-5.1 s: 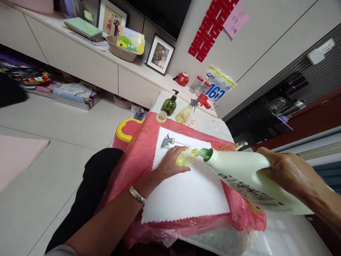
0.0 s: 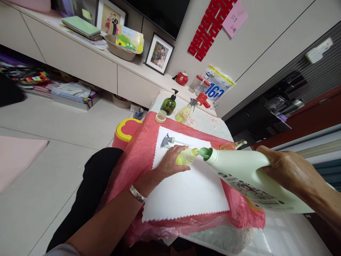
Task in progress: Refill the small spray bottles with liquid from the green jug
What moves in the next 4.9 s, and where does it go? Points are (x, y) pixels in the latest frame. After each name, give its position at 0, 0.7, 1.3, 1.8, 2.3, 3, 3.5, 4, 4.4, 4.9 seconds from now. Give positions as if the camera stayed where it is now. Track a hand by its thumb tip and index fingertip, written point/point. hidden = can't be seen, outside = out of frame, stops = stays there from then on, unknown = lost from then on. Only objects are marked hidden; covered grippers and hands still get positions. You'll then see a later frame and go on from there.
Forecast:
pale green detergent jug: (253, 178) (245, 171) (237, 160) (235, 162) (231, 161) (227, 160) (228, 159) (229, 158) (229, 157) (234, 159)
left hand: (189, 169)/(188, 148) (187, 166)/(186, 147) (182, 152)/(181, 146) (175, 140)/(171, 137) (157, 135)/(158, 135) (151, 117)/(148, 116) (150, 113)/(146, 112) (145, 112)/(145, 112) (157, 127)/(162, 126) (167, 143)/(164, 139)
right hand: (267, 168)/(259, 163) (260, 167)/(256, 164) (236, 167)/(236, 166) (230, 167)/(230, 165) unknown

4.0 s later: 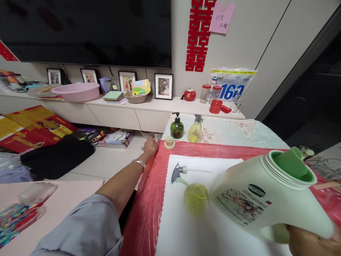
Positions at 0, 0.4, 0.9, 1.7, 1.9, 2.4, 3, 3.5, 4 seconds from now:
pale green detergent jug: (267, 202) (267, 201) (275, 211) (278, 213) (284, 218) stops
grey trigger spray head: (178, 173) (178, 173) (180, 169) (157, 155) (151, 155) (208, 182) (203, 190) (197, 186) (202, 186)
left hand: (156, 142)/(157, 141) (164, 158)/(170, 154) (180, 173)/(176, 168) (158, 155)/(155, 144) (153, 152)/(152, 134) (195, 177)/(209, 162) (200, 187)/(198, 181) (189, 205)/(185, 180) (201, 207)/(194, 182)

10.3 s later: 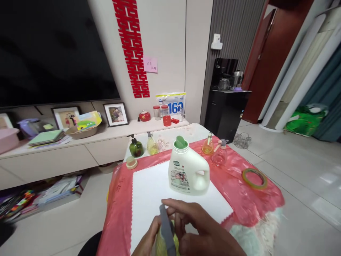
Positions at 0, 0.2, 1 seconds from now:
small yellow ribbed bottle: (166, 243) (181, 246) (234, 170)
grey trigger spray head: (167, 226) (185, 219) (240, 155)
right hand: (176, 249)/(170, 204) (189, 251)/(185, 203) (235, 156)/(238, 153)

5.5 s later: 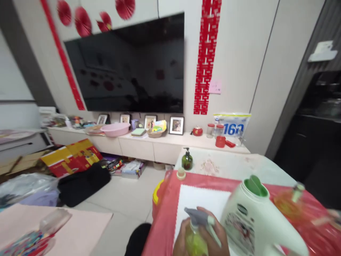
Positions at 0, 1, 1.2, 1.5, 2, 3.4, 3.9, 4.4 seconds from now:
pale green detergent jug: (258, 224) (258, 224) (258, 224) (258, 224) (258, 224) (263, 241) outside outside
small yellow ribbed bottle: (196, 244) (194, 237) outside (195, 254) outside (190, 224) (191, 224) (193, 225)
grey trigger spray head: (199, 218) (201, 205) (204, 196) (211, 163) (194, 189) (194, 193) stops
left hand: (200, 237)/(194, 214) (205, 250)/(193, 216) outside/(202, 236) outside/(194, 232) outside/(187, 231) (200, 240)/(185, 209) (200, 241)/(186, 209) (201, 243)/(187, 210)
right hand: (200, 226)/(197, 216) (193, 219)/(192, 210) (204, 209)/(196, 204) (205, 171)/(201, 170) (190, 190)/(193, 189) (285, 239)/(282, 229) (297, 250)/(284, 239) (292, 239)/(282, 235)

